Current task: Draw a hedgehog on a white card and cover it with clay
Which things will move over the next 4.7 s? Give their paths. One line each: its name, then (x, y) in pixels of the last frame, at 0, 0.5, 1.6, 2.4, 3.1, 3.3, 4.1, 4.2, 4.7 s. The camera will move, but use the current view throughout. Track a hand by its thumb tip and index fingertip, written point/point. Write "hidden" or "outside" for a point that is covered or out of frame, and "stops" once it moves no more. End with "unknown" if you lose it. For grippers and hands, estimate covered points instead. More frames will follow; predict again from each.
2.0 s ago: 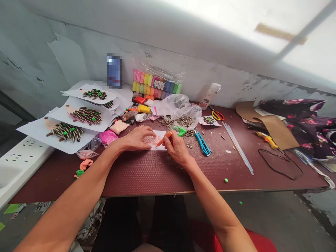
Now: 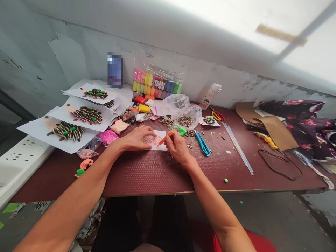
orange marker: (165, 139) (166, 138) (155, 139) (155, 140) (155, 139) (155, 139) (157, 139) (157, 139) (167, 135)
left hand: (151, 147)/(157, 139) (150, 142)/(156, 136) (142, 140)/(149, 134) (144, 140)/(150, 134) (145, 140)/(149, 134) (145, 140)/(149, 134) (144, 140)/(149, 134) (144, 140)/(149, 134) (143, 135)/(149, 132)
right hand: (166, 135)/(167, 139) (167, 135)/(168, 138) (154, 138)/(154, 142) (153, 139)/(151, 143) (154, 138)/(153, 143) (154, 138)/(153, 143) (155, 138)/(155, 142) (155, 138)/(155, 142) (167, 131)/(169, 137)

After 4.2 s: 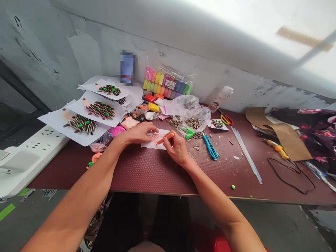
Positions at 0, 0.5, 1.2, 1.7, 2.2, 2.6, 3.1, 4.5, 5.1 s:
orange marker: (165, 139) (176, 135) (173, 138) (173, 137) (173, 138) (173, 138) (172, 138) (180, 143) (181, 144)
left hand: (152, 139)/(157, 133) (152, 134)/(157, 131) (155, 144)/(160, 136) (155, 144)/(160, 136) (155, 144)/(160, 136) (155, 144)/(160, 136) (155, 144)/(160, 136) (150, 129)/(153, 128) (149, 127)/(152, 128)
right hand: (164, 137)/(164, 142) (176, 132)/(178, 138) (173, 134)/(176, 140) (173, 134)/(175, 140) (172, 135)/(174, 141) (173, 135)/(175, 140) (173, 135)/(175, 140) (179, 136)/(182, 142) (179, 138)/(181, 137)

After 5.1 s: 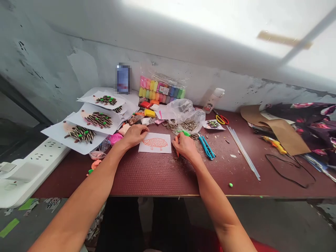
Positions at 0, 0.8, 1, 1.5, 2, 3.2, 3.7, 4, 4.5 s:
small bag of peach clay: (124, 129) (124, 129) (124, 129) (124, 129) (124, 129) (124, 129) (131, 126) (136, 124) (143, 121)
left hand: (145, 132)/(149, 132) (147, 132)/(149, 133) (147, 131)/(149, 133) (142, 134)/(148, 134) (143, 134)/(148, 135) (146, 134)/(151, 135) (135, 127)/(140, 127) (134, 127)/(139, 126) (142, 127)/(145, 120)
right hand: (175, 140)/(178, 139) (175, 138)/(176, 140) (175, 138)/(176, 140) (175, 138)/(176, 140) (177, 138)/(176, 138) (171, 140)/(170, 142) (170, 131)/(168, 132) (165, 134)/(164, 134) (164, 135)/(163, 137)

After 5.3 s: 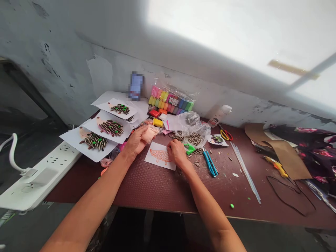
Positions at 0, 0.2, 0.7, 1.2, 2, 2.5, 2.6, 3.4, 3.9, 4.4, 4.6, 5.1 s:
small bag of peach clay: (150, 134) (152, 134) (157, 139) (155, 136) (160, 141) (161, 144) (162, 143) (162, 145) (162, 143) (160, 143) stops
left hand: (150, 126)/(151, 125) (158, 134)/(156, 132) (155, 142)/(158, 144) (159, 138)/(159, 137) (166, 143)/(162, 141) (166, 142)/(164, 145) (165, 144)/(164, 144) (165, 142)/(162, 143) (166, 141)/(161, 141) (164, 138)/(159, 141) (165, 142)/(160, 143) (164, 147)/(159, 145)
right hand: (168, 147)/(167, 148) (168, 147)/(167, 148) (175, 149)/(174, 151) (173, 143)/(171, 145) (166, 140)/(165, 145) (166, 142)/(168, 147) (167, 141)/(168, 147) (166, 145)/(166, 147) (165, 144)/(166, 145) (163, 148)/(160, 145) (162, 148)/(161, 148) (160, 148)/(160, 150)

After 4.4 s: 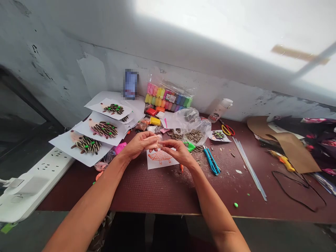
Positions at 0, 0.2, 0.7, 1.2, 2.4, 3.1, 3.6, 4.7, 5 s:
white card with hedgehog drawing: (162, 157) (162, 157) (162, 157) (162, 157) (162, 156) (162, 149) stops
small bag of peach clay: (155, 143) (155, 144) (154, 143) (144, 135) (142, 153) (141, 158) stops
left hand: (161, 137)/(156, 141) (162, 142)/(157, 143) (161, 147)/(156, 145) (151, 137)/(148, 137) (149, 145)/(151, 145) stops
right hand: (160, 147)/(157, 145) (159, 148)/(159, 148) (157, 148)/(158, 150) (161, 148)/(164, 151) (173, 143)/(168, 139) (164, 153)/(159, 153) (163, 156)/(158, 154) (159, 162)/(158, 163) (162, 160)/(157, 156)

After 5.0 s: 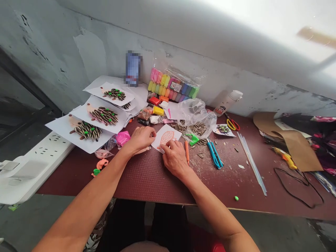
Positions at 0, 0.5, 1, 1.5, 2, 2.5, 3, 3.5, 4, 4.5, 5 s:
right hand: (165, 151)/(160, 147) (163, 152)/(159, 150) (160, 155)/(158, 154) (163, 153)/(161, 152) (160, 155)/(159, 154) (163, 153)/(158, 149) (161, 154)/(158, 152) (168, 148)/(163, 148) (166, 152)/(161, 150) (166, 151)/(165, 153) (168, 151)/(164, 146)

